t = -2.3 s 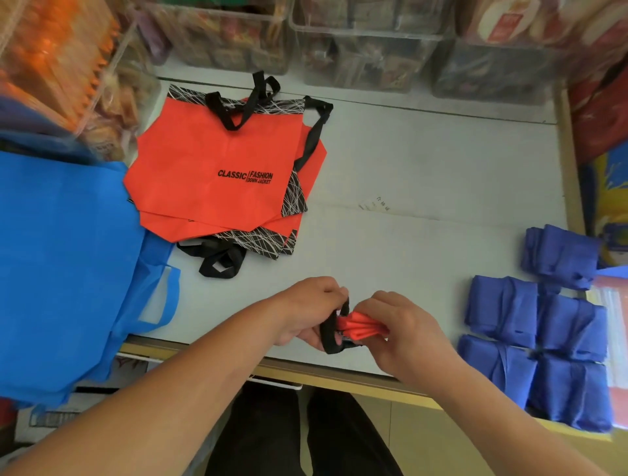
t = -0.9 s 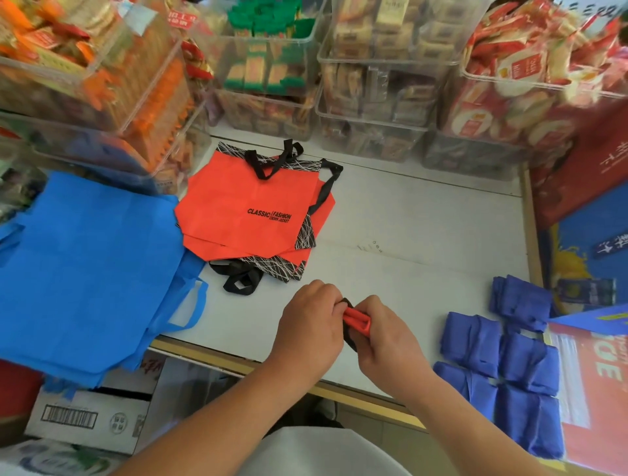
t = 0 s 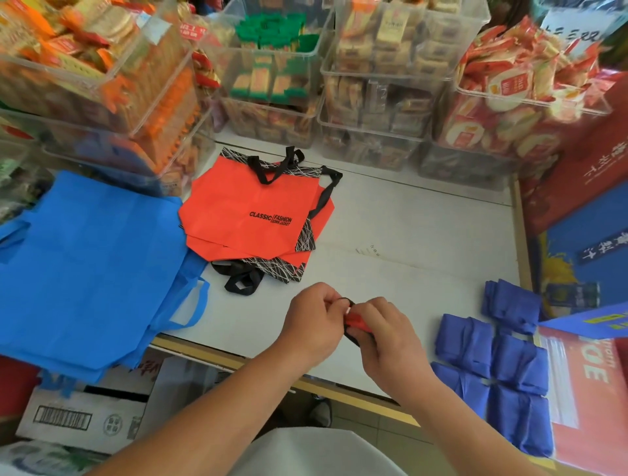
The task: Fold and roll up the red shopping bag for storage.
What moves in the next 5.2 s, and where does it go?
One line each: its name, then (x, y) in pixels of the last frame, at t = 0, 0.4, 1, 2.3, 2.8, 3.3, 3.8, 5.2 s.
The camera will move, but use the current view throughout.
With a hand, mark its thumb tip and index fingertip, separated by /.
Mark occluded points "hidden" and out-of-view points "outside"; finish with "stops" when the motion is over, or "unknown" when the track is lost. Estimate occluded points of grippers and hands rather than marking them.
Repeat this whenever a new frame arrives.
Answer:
red shopping bag with black handles: (355, 322) (369, 321) (375, 339) (366, 362) stops
red shopping bag with black handles: (252, 206) (252, 206) (252, 206) (252, 206) (252, 206) (240, 198) (242, 192) (314, 270)
left hand: (342, 296)/(345, 304) (353, 297)/(354, 283) (365, 307)/(367, 297) (343, 350)/(345, 345) (304, 315)/(305, 310) (225, 250)/(228, 239) (231, 225)/(236, 230) (298, 256)/(304, 251)
right hand: (356, 323)/(350, 317) (374, 305)/(381, 294) (373, 311)/(373, 306) (369, 359)/(372, 330) (364, 331)/(363, 308) (265, 253)/(271, 238) (264, 244)/(278, 234) (366, 272)/(366, 268)

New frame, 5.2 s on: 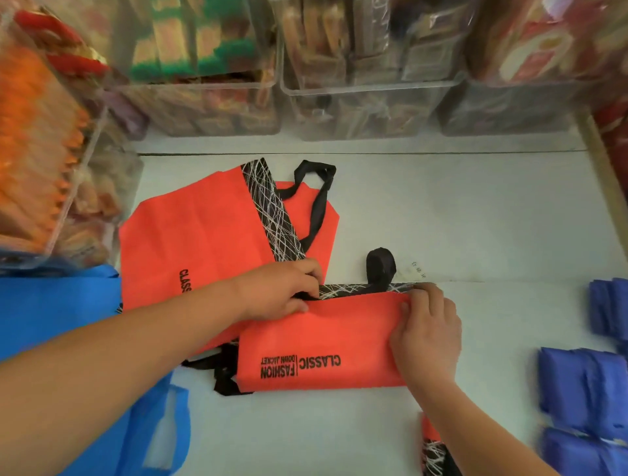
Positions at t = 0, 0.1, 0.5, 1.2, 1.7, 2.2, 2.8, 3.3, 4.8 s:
red shopping bag with black handles: (339, 337) (339, 342) (332, 344) (349, 335) (346, 335) (348, 334) (356, 324) (352, 342) (356, 357)
left hand: (307, 310)/(313, 298) (300, 322)/(302, 305) (300, 275)/(301, 281) (325, 343)/(312, 292) (311, 385)/(304, 325) (299, 399)/(298, 346) (306, 333)/(282, 349) (324, 332)/(322, 329) (286, 301)/(279, 271)
right hand: (412, 310)/(409, 303) (405, 308)/(401, 299) (376, 302)/(400, 271) (379, 296)/(397, 265) (379, 314)/(383, 273) (395, 372)/(390, 335) (406, 281)/(421, 255) (385, 285)/(408, 249) (374, 293)/(388, 259)

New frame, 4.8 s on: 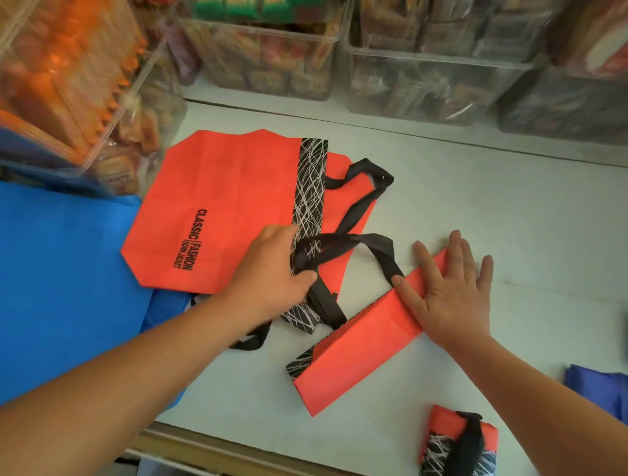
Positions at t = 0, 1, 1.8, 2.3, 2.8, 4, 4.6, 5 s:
red shopping bag with black handles: (371, 336) (376, 325) (380, 324) (393, 330) (403, 316) (398, 310) (403, 287) (404, 288)
left hand: (311, 263)/(308, 231) (335, 388)/(365, 346) (336, 396)/(338, 371) (406, 320)/(407, 327) (373, 286)/(387, 280) (387, 355)/(395, 311) (409, 273)/(400, 243) (394, 266)/(394, 255)
right hand: (400, 275)/(420, 245) (384, 287)/(415, 252) (393, 334)/(389, 294) (396, 340)/(396, 323) (419, 278)/(434, 293) (404, 269)/(414, 261) (419, 266)/(414, 269) (417, 266)/(434, 280)

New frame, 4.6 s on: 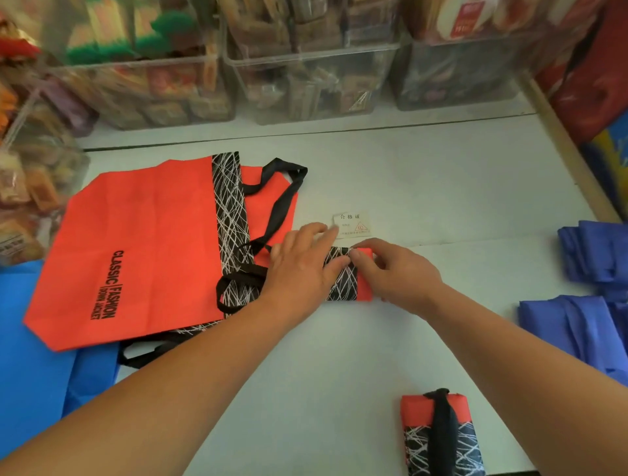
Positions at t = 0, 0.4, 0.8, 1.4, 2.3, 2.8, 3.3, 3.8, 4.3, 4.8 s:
red shopping bag with black handles: (345, 275) (347, 276) (347, 280) (514, 269) (119, 197) (226, 255) (232, 451) (317, 401) (294, 410) (286, 400)
left hand: (345, 258)/(333, 233) (331, 257)/(332, 247) (334, 263)/(332, 254) (486, 286)/(455, 284) unknown
right hand: (353, 249)/(352, 254) (352, 250)/(373, 260) (348, 252)/(353, 255) (482, 201)/(469, 198) (133, 119)/(184, 157) (251, 170)/(268, 197) (296, 274)/(298, 311) (320, 362)/(335, 372) (317, 432)/(306, 394) (257, 410)/(293, 377)

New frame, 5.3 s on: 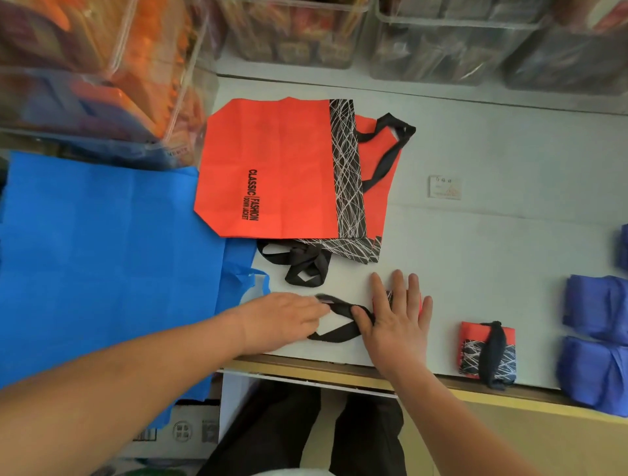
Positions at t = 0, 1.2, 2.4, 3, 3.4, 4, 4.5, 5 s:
red shopping bag with black handles: (387, 304) (381, 303) (397, 307) (452, 280) (498, 288) (521, 289) (538, 308) (543, 300)
left hand: (296, 330)/(306, 323) (329, 294)/(328, 312) (334, 281)/(335, 299) (428, 240)/(442, 267) (467, 243)/(470, 257) (496, 261)/(491, 260) (547, 278)/(527, 249) (536, 274)/(553, 215)
right hand: (360, 306)/(378, 277) (361, 304)/(376, 277) (389, 305)/(403, 297) (432, 299)/(454, 264) (480, 298)/(509, 284) (516, 284)/(522, 263) (519, 282)/(553, 256) (547, 243)/(545, 226)

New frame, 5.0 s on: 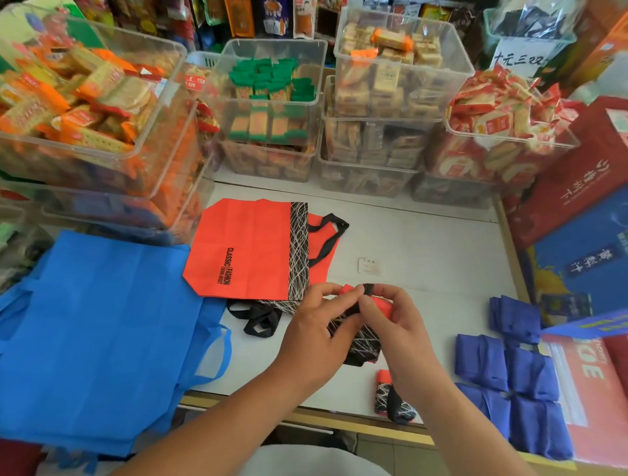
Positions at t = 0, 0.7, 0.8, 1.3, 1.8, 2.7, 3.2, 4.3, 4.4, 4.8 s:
red shopping bag with black handles: (362, 329) (355, 345) (358, 339) (407, 312) (355, 340) (325, 340) stops
left hand: (359, 315)/(363, 284) (356, 303)/(355, 308) (347, 301)/(349, 308) (325, 325)/(345, 330) (303, 357)/(299, 349) (275, 339)/(276, 340) (275, 375)/(281, 357) (284, 323)/(283, 332) (286, 327)/(285, 332) (264, 346)/(279, 345)
right hand: (362, 299)/(365, 290) (346, 337)/(353, 316) (349, 333)/(360, 318) (414, 296)/(417, 305) (361, 333)/(365, 331) (298, 347)/(330, 338) (303, 341)/(331, 333) stops

